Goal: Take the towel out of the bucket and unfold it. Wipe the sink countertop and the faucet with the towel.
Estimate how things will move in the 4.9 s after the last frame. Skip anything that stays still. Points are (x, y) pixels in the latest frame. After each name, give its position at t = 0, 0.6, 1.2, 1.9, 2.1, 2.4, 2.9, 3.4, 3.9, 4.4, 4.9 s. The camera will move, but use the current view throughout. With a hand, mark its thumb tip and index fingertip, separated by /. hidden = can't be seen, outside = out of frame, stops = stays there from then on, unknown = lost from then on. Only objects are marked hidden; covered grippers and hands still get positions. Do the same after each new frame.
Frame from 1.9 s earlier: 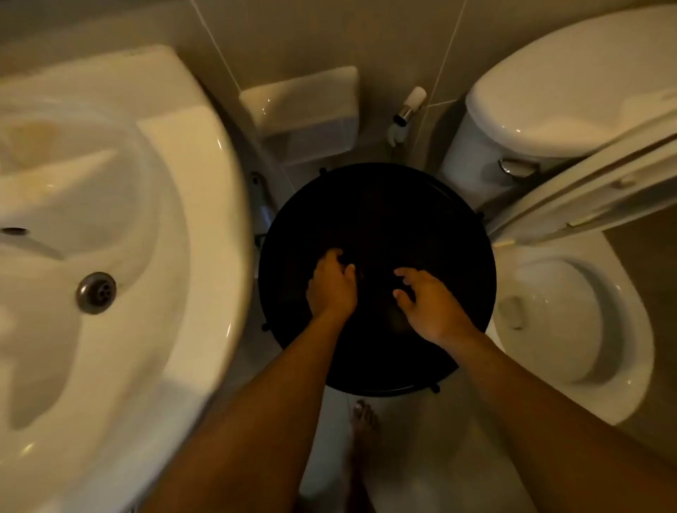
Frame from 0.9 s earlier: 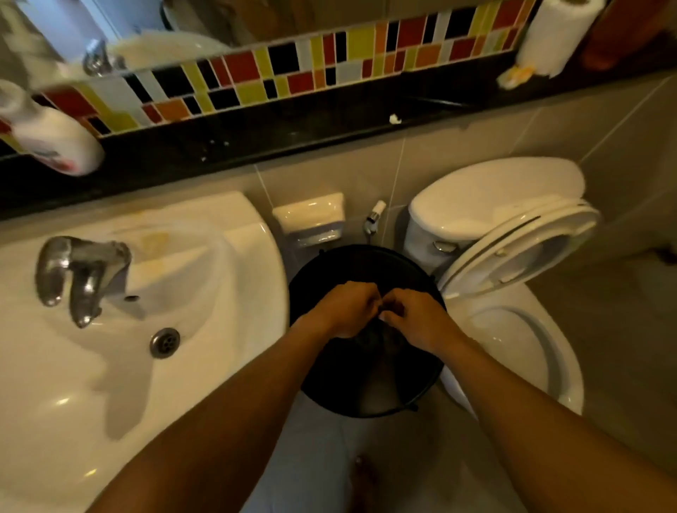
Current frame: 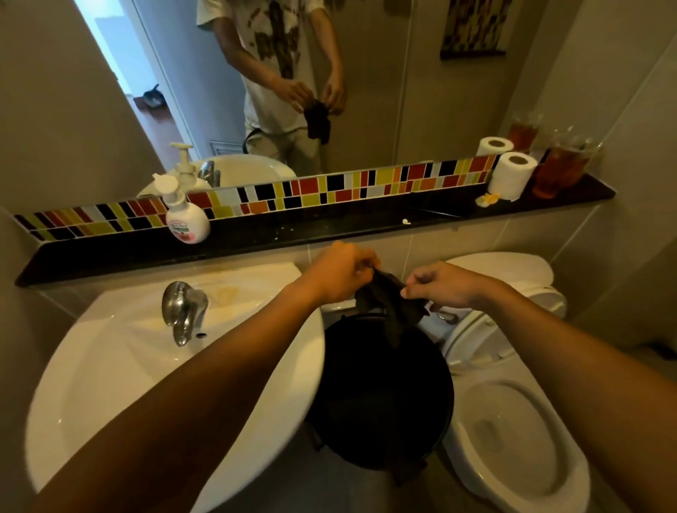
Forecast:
dark towel: (389, 301) (380, 304) (332, 321) (275, 312) (250, 315) (239, 285) (222, 287) (237, 291) (241, 296) (236, 294) (232, 301)
left hand: (369, 270)/(379, 268) (347, 271)/(353, 268) (281, 296)/(279, 290) (261, 269)/(265, 253) (209, 282)/(209, 272) (188, 276)/(183, 275) (195, 260)/(195, 256) (165, 278)/(172, 276) (171, 318)/(173, 309) (228, 325)/(228, 334) (217, 332)/(203, 326)
right hand: (401, 293)/(410, 300) (405, 263)/(404, 266) (361, 275)/(368, 261) (288, 303)/(283, 302) (287, 280)/(285, 287) (266, 251)/(264, 258) (239, 268)/(245, 261) (237, 295)/(251, 277) (222, 300)/(231, 281) (246, 277)/(252, 268) (230, 307)/(234, 289)

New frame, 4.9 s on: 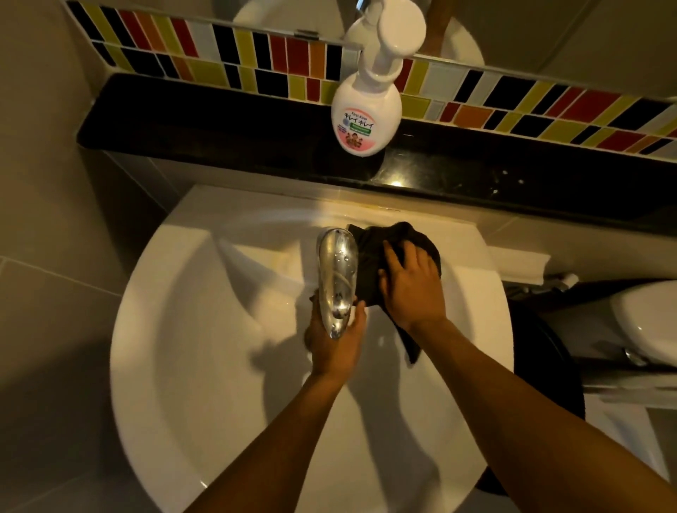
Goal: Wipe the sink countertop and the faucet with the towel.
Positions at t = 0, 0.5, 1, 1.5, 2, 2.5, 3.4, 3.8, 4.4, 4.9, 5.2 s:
dark towel: (394, 270) (387, 282) (375, 285) (372, 286) (359, 279) (359, 266) (352, 279) (343, 334) (257, 242) (270, 242) (272, 252)
right hand: (382, 272)/(388, 243) (395, 283)/(389, 266) (381, 270)/(377, 246) (403, 255)/(406, 246) (375, 289)/(378, 263) (360, 294)/(366, 259) (358, 297)/(355, 276) (351, 317)/(351, 324) (378, 258)/(370, 243) (395, 276)/(409, 240) (391, 278)/(403, 240)

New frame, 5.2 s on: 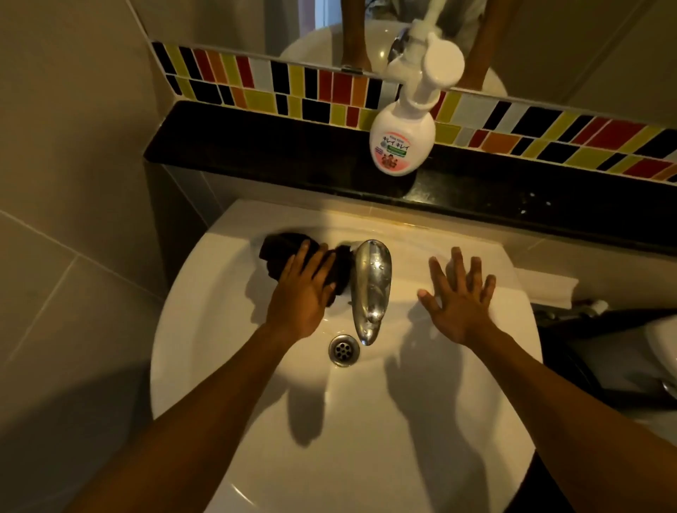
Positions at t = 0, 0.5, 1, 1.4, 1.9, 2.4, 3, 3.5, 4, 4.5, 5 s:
dark towel: (307, 262) (309, 265) (310, 251) (311, 255) (312, 268) (315, 255) (374, 329) (416, 341) (422, 272) (411, 266) (462, 280)
left hand: (330, 282)/(331, 251) (332, 285)/(326, 256) (332, 260)/(325, 235) (329, 267)/(326, 233) (330, 288)/(328, 254) (334, 262)/(326, 234) (369, 336)/(367, 318) (391, 332)/(390, 315) (294, 288)/(297, 275) (330, 282)/(304, 244) (332, 284)/(306, 245)
right hand: (421, 291)/(432, 256) (423, 293)/(434, 257) (424, 291)/(434, 256) (420, 293)/(432, 257) (422, 293)/(434, 257) (420, 293)/(435, 256) (445, 289)/(448, 263) (427, 321)/(416, 312) (401, 274)/(408, 241) (392, 274)/(382, 250) (456, 314)/(436, 282)

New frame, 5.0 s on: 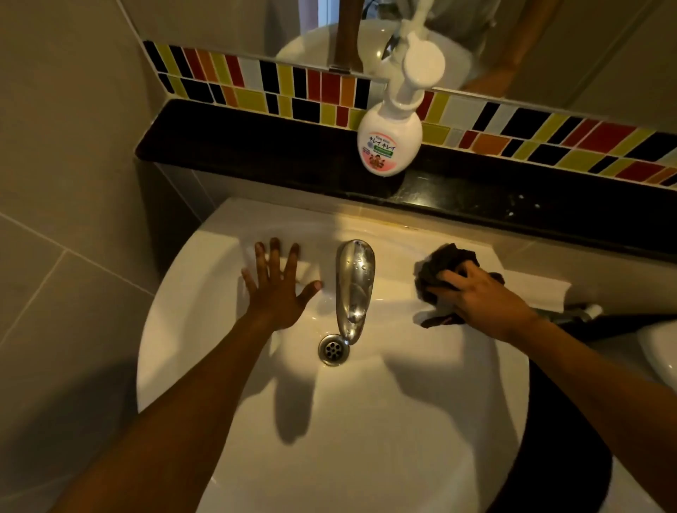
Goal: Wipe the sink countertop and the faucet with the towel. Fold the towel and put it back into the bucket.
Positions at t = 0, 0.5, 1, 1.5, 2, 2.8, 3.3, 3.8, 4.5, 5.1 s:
dark towel: (450, 281) (404, 268) (405, 297) (363, 355) (287, 263) (307, 268) (323, 323) (414, 415) (572, 475) outside
left hand: (319, 284)/(294, 244) (318, 283)/(293, 243) (318, 284)/(294, 243) (338, 318)/(343, 311) (273, 233)/(274, 223) (298, 269)/(295, 242) (310, 331)/(319, 305) (400, 406)/(398, 385) outside outside
right hand: (443, 316)/(424, 283) (376, 277)/(379, 236) (377, 304)/(375, 277) (357, 334)/(350, 311) (404, 318)/(391, 301) (440, 317)/(441, 282) (439, 337)/(443, 302) (442, 398)/(435, 387) (652, 435)/(621, 365) outside

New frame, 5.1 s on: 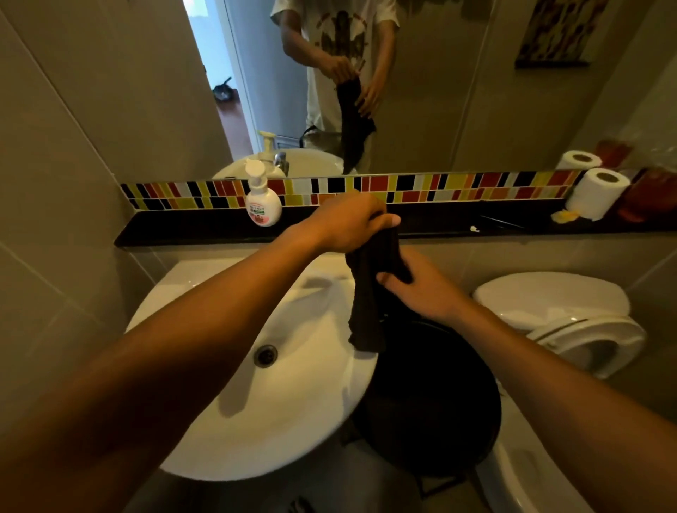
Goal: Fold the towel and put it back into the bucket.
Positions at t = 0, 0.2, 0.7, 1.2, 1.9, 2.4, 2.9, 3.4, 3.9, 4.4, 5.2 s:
dark towel: (373, 286) (373, 295) (360, 281) (325, 276) (336, 300) (330, 296) (343, 294) (375, 276) (462, 334) (461, 368) (425, 423)
left hand: (398, 217)/(381, 230) (390, 225)/(374, 234) (295, 243)/(293, 236) (249, 235)/(255, 246) (320, 228)/(327, 234) (321, 236)/(327, 239) (329, 258)/(328, 240) (338, 235)/(342, 230) (423, 312)/(431, 309) (435, 337)/(437, 332) (401, 427)/(403, 423)
right hand: (377, 271)/(372, 255) (395, 283)/(388, 271) (414, 257)/(422, 254) (393, 228)/(390, 225) (330, 232)/(327, 225) (327, 247)/(324, 230) (348, 236)/(337, 230) (411, 218)/(398, 218) (510, 301)/(495, 304) (505, 347)/(496, 343) (459, 451)/(451, 446)

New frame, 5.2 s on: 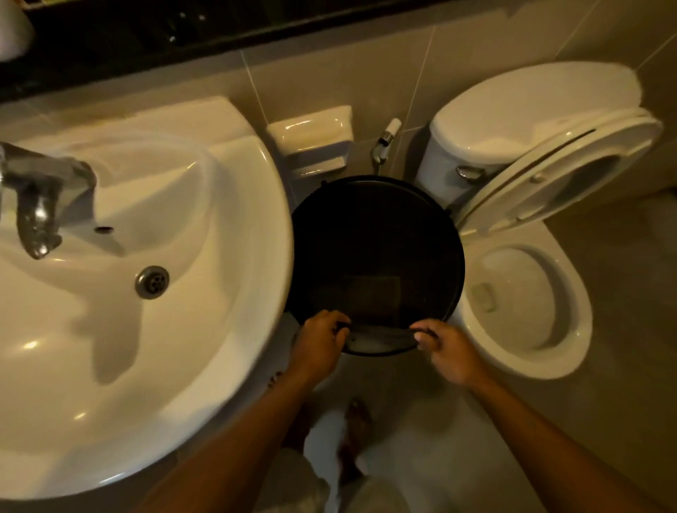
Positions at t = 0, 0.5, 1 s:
left hand: (346, 328)/(349, 321) (348, 280)/(343, 267) (349, 286)/(343, 281)
right hand: (418, 337)/(408, 334) (400, 281)/(403, 273) (385, 287)/(394, 282)

